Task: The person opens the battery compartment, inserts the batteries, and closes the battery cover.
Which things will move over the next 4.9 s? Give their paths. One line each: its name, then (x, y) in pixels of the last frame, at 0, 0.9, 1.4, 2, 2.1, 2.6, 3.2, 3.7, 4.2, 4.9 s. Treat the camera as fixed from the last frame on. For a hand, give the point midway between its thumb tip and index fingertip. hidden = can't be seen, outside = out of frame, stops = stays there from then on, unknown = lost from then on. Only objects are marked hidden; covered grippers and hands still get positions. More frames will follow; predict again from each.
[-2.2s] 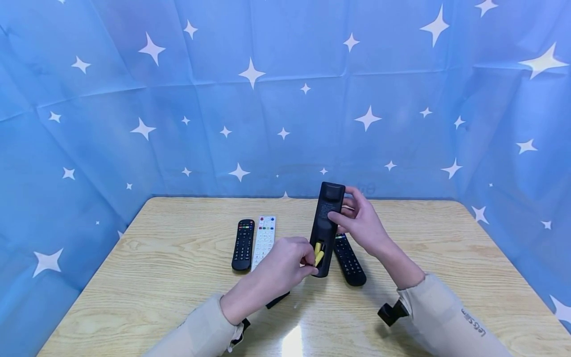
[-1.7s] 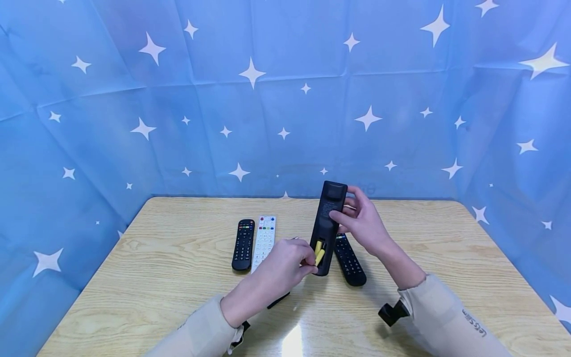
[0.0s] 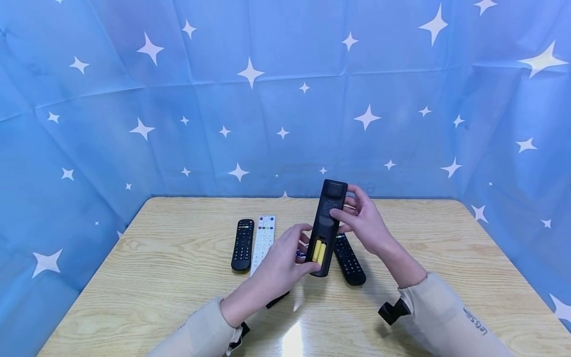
left hand: (324, 247) (326, 244) (326, 244) (324, 243) (324, 243) (322, 244) (325, 245) (324, 246) (323, 246) (299, 283)

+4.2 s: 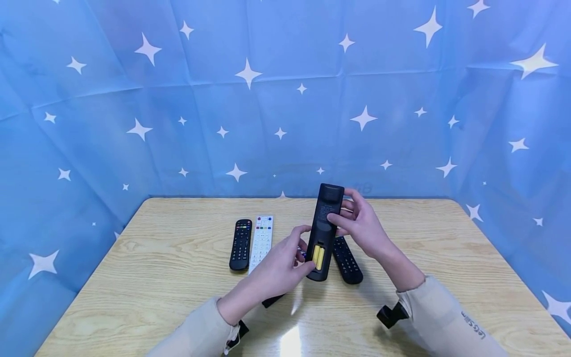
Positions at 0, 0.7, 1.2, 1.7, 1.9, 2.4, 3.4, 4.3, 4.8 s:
large remote's black battery cover: (273, 299) (273, 299) (278, 295) (283, 293) (284, 292) (292, 285) (307, 263) (314, 259) (314, 260)
left hand: (321, 245) (297, 282) (288, 287) (288, 290) (290, 291) (302, 284) (318, 260) (324, 257) (325, 253)

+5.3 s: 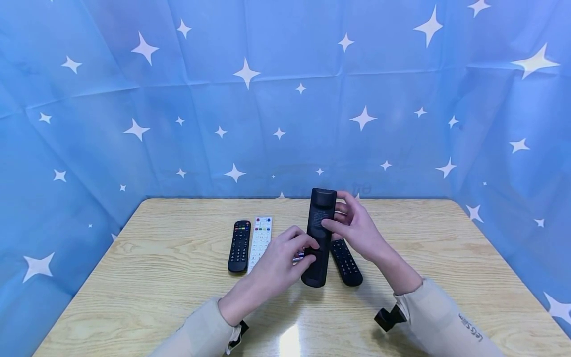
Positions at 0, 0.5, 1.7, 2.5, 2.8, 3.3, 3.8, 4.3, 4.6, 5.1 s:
large black remote control: (319, 237) (320, 236) (319, 237) (320, 236) (320, 233) (321, 227) (318, 226) stops
large remote's black battery cover: (313, 265) (315, 264) (315, 266) (316, 264) (315, 260) (314, 254) (309, 253) (307, 252) hidden hidden
left hand: (324, 253) (318, 240) (319, 245) (320, 247) (322, 247) (324, 247) (321, 244) stops

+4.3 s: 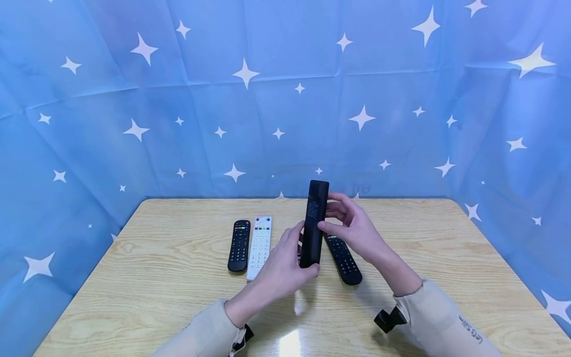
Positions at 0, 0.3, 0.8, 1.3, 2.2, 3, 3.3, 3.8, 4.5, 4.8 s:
large black remote control: (314, 224) (314, 223) (311, 223) (314, 224) (340, 219) (360, 230) (364, 236) (370, 242) (373, 245) (372, 239)
left hand: (317, 241) (318, 240) (319, 240) (322, 242) (324, 259) (321, 266) (321, 267) (320, 270) stops
right hand: (328, 209) (327, 210) (326, 209) (330, 206) (351, 202) (363, 211) (364, 217) (368, 226) stops

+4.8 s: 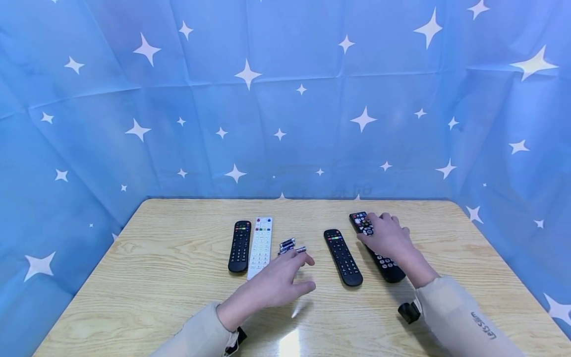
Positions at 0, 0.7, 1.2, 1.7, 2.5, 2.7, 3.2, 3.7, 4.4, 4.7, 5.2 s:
small rounded black remote control: (344, 258) (344, 258) (343, 259) (343, 259) (344, 257) (344, 255) (337, 250) (328, 247) (322, 245) (320, 243) (318, 240)
left hand: (321, 276) (323, 278) (324, 279) (323, 280) (322, 280) (322, 280) (322, 276) (325, 269) (330, 265) (329, 263) (326, 261)
right hand: (369, 226) (348, 235) (343, 238) (342, 244) (344, 232) (343, 228) (339, 224) (334, 222) (330, 219) (329, 217) (329, 214)

